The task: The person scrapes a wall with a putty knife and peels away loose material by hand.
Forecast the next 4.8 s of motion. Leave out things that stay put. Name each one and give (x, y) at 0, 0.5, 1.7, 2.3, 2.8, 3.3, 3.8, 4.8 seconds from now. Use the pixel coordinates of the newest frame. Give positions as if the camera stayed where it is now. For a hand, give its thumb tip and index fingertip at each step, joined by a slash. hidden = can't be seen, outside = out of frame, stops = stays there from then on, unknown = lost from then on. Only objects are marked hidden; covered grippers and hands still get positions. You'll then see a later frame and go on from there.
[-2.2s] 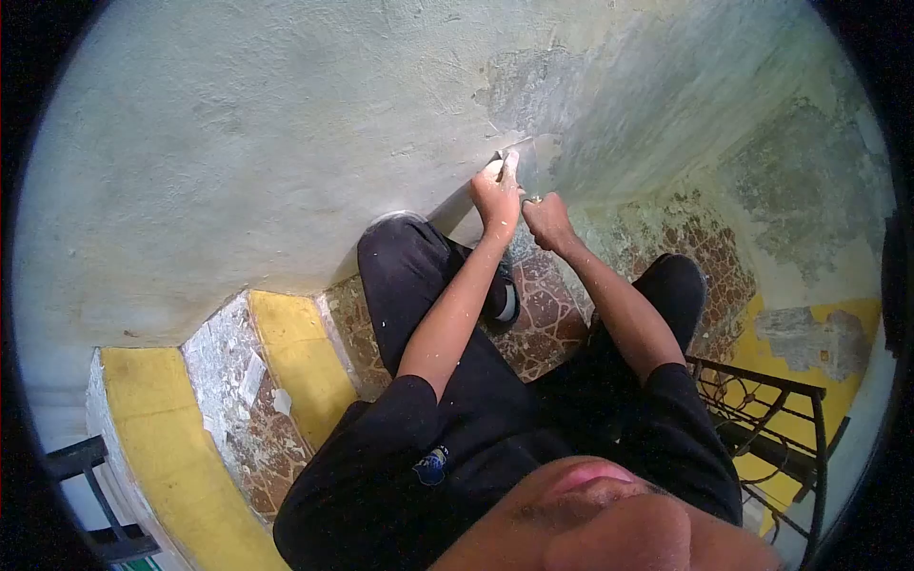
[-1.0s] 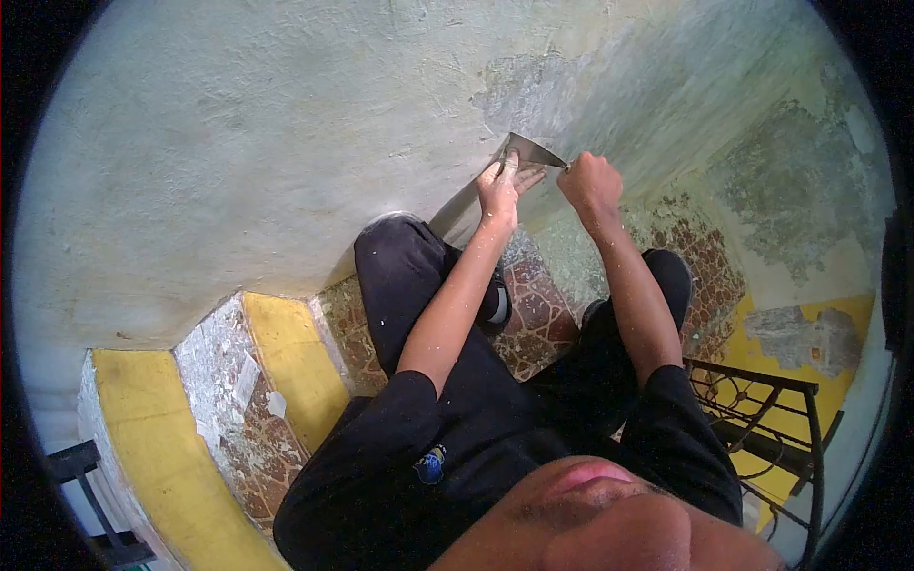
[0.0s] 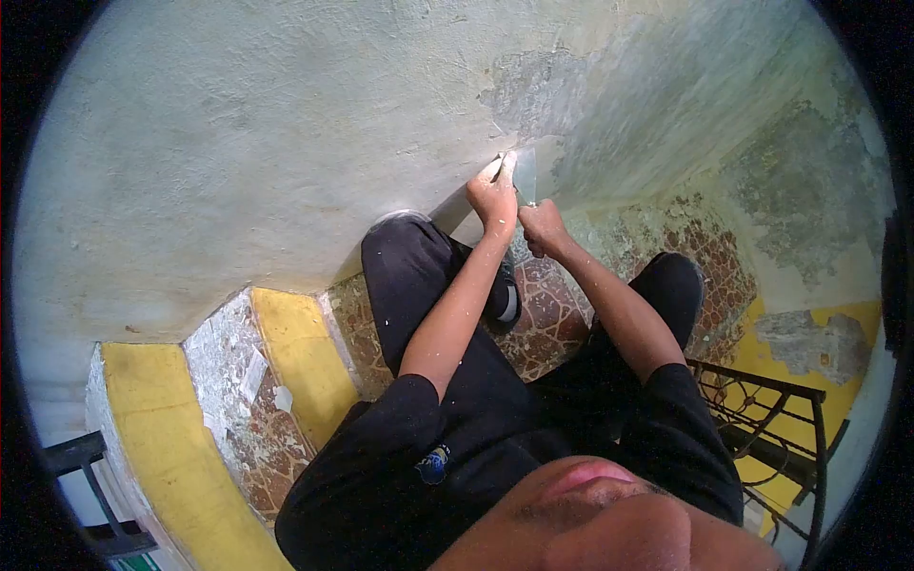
metal putty knife with yellow handle: (526, 187) (543, 173) (547, 166) (538, 154) (539, 134) (558, 157) (542, 167) (531, 159)
left hand: (509, 154)/(507, 158) (514, 150)/(516, 154) (512, 143)/(518, 150) (503, 133)/(511, 141) (503, 131)/(521, 153) (529, 156)/(537, 162) (516, 153)/(523, 164) (498, 139)/(509, 155)
right hand: (524, 213)/(529, 223) (550, 194)/(564, 199) (560, 187)/(571, 189) (545, 175)/(558, 178) (553, 154)/(566, 156) (578, 176)/(588, 178) (560, 189)/(570, 191) (539, 178)/(551, 184)

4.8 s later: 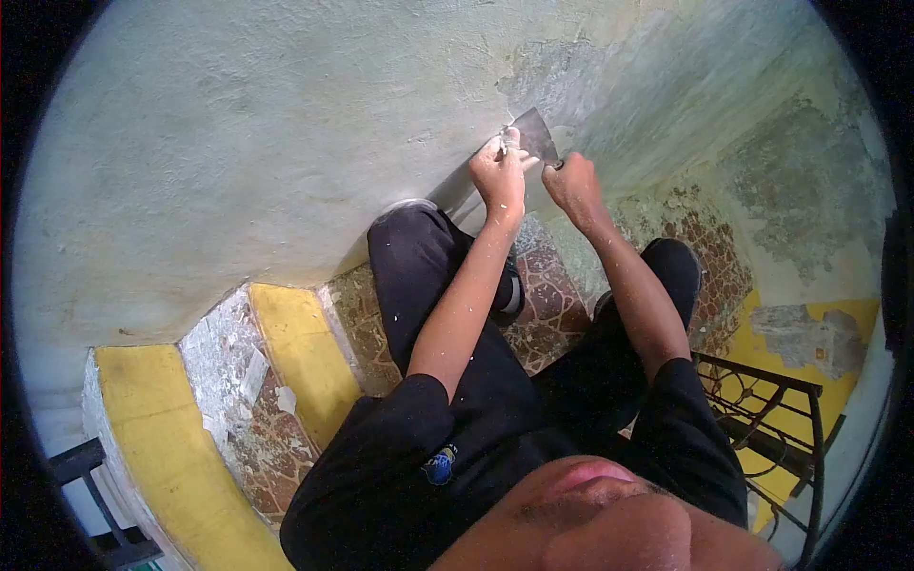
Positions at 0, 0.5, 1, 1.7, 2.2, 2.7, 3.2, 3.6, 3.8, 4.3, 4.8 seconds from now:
metal putty knife with yellow handle: (544, 150) (574, 144) (552, 157) (547, 163) (523, 136) (572, 139) (547, 157) stops
left hand: (512, 129)/(522, 145) (542, 167)/(538, 170) (520, 146)/(525, 149) (517, 145)/(524, 150) (482, 123)/(497, 134) (547, 177)/(526, 175) (514, 142)/(518, 149) (521, 141)/(528, 150) (516, 140)/(523, 147) (513, 140)/(517, 144) (513, 140)/(517, 143)
right hand: (551, 170)/(562, 175) (585, 168)/(598, 171) (569, 175)/(579, 178) (552, 185)/(563, 192) (528, 157)/(540, 163) (585, 162)/(595, 167) (561, 178)/(570, 182) (565, 178)/(575, 183) (561, 179)/(571, 184) (560, 167)/(572, 180) (562, 165)/(570, 178)

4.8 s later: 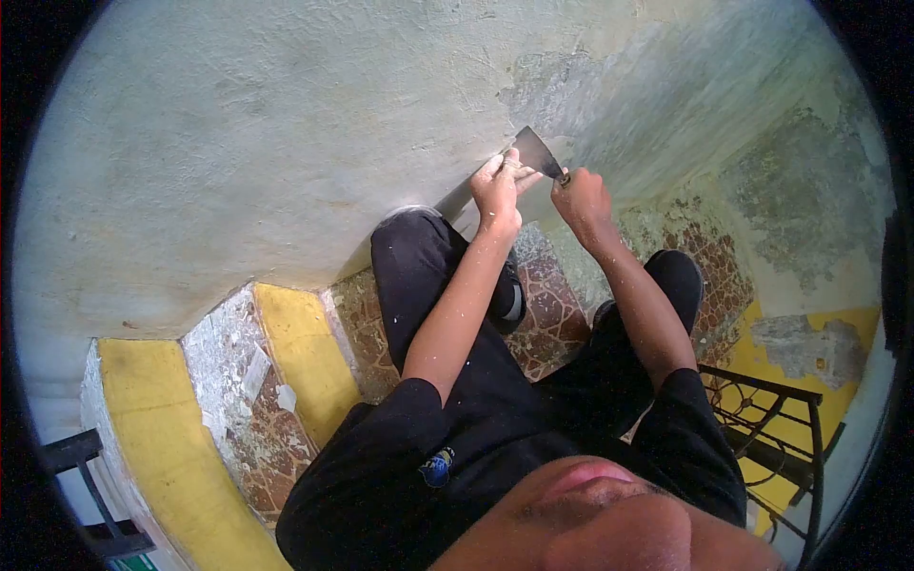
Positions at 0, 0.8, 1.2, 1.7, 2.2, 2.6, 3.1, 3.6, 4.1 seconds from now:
left hand: (515, 149)/(518, 152) (515, 159)/(515, 150) (527, 159)/(531, 159) (526, 153)/(529, 155) (525, 145)/(531, 152) (521, 140)/(523, 142) (520, 140)/(525, 145) (516, 139)/(517, 141) (516, 134)/(520, 134)
right hand: (562, 174)/(570, 188) (572, 166)/(579, 171) (574, 193)/(583, 199) (560, 205)/(573, 215) (549, 200)/(566, 200) (549, 190)/(563, 191) (550, 193)/(566, 194) (536, 192)/(548, 205) (560, 177)/(572, 177)

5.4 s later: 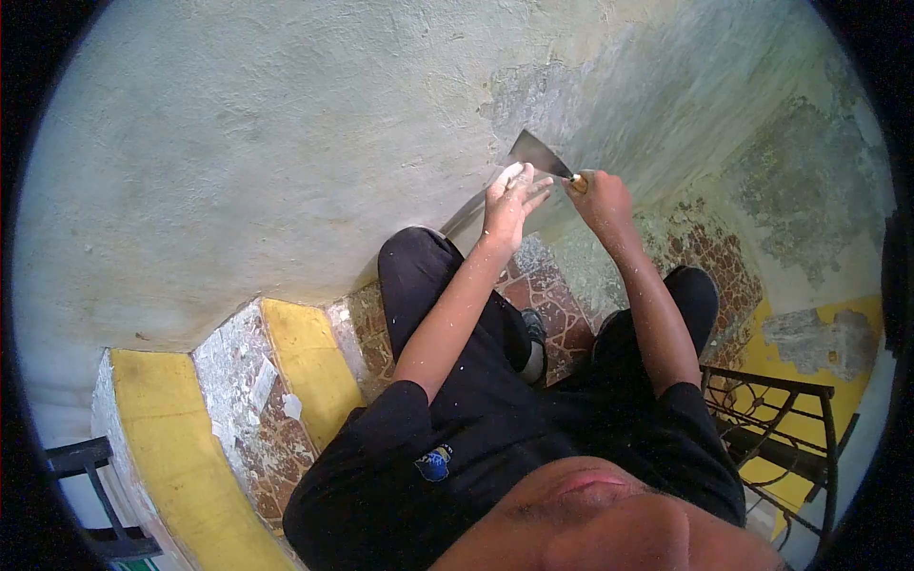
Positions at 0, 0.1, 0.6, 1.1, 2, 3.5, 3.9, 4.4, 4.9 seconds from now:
metal putty knife with yellow handle: (554, 166) (548, 170) (538, 165) (530, 169) (534, 171) (525, 171) (538, 160) (536, 174) (526, 178)
left hand: (526, 166)/(530, 165) (521, 166)/(523, 167) (505, 159)/(508, 159) (499, 163)/(503, 162) (500, 165)/(504, 163) (488, 164)/(490, 163) (498, 182)/(501, 187) (509, 179)/(510, 175) (498, 171)/(488, 178)
right hand: (569, 184)/(579, 184) (563, 186)/(575, 186) (559, 176)/(570, 183) (550, 187)/(560, 188) (544, 184)/(568, 195) (530, 183)/(556, 199) (545, 173)/(571, 189) (545, 187)/(568, 200) (528, 189)/(552, 207)

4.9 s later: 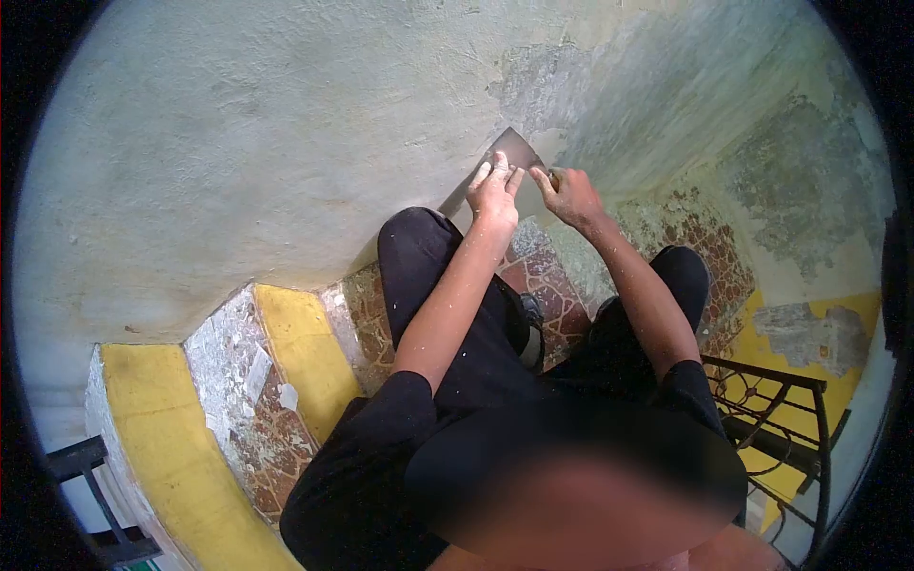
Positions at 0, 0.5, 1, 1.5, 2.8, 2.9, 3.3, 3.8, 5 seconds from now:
metal putty knife with yellow handle: (530, 160) (488, 140) (550, 134) (534, 170) (504, 157) (499, 153) (564, 142) (547, 191) (547, 172)
left hand: (501, 152)/(489, 160) (455, 129)/(460, 132) (509, 146)/(523, 154) (508, 156)/(511, 158) (471, 152)/(471, 150) (466, 150)/(470, 151) (531, 181)/(530, 184) (552, 180)/(543, 178) (544, 158)/(541, 167)
right hand: (532, 172)/(555, 191) (486, 158)/(503, 189) (557, 144)/(586, 165) (536, 181)/(550, 197) (505, 162)/(517, 174) (501, 161)/(512, 171) (560, 153)/(576, 177) (551, 191)/(553, 223) (551, 166)/(532, 199)

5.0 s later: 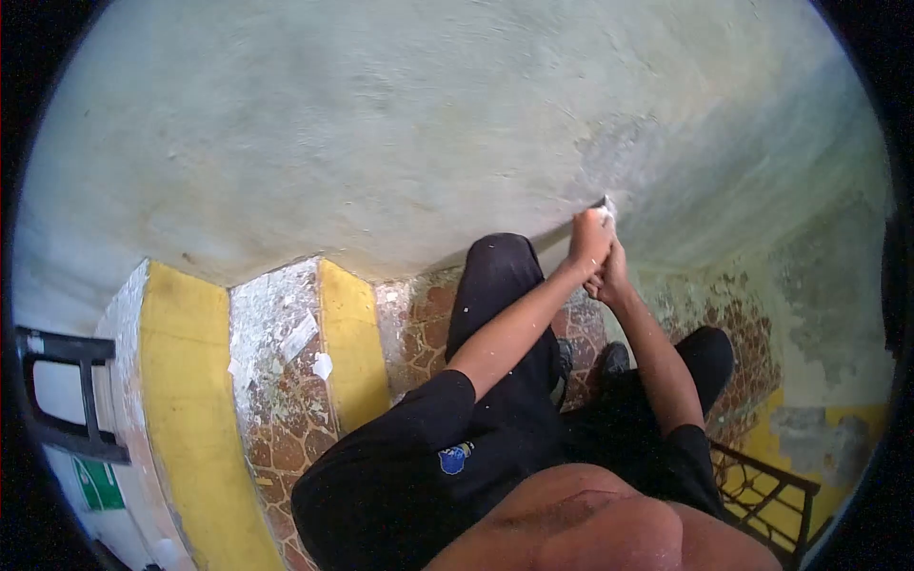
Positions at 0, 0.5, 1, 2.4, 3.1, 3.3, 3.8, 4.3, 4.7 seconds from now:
metal putty knife with yellow handle: (610, 228) (628, 195) (562, 204) (599, 180) (764, 201) (769, 187) (715, 177) (672, 167) (672, 166)
left hand: (610, 216)/(606, 223) (626, 195)/(617, 213) (548, 181)/(554, 188) (596, 156)/(591, 156) (725, 181)/(724, 187) (715, 223)/(710, 226) (683, 133)/(695, 153) (663, 137)/(661, 149) (661, 137)/(657, 149)
right hand: (614, 225)/(591, 250) (633, 194)/(605, 231) (557, 222)/(550, 223) (603, 185)/(597, 222) (763, 204)/(745, 226) (769, 198)/(749, 211) (723, 182)/(709, 211) (678, 170)/(678, 211) (678, 167)/(678, 209)

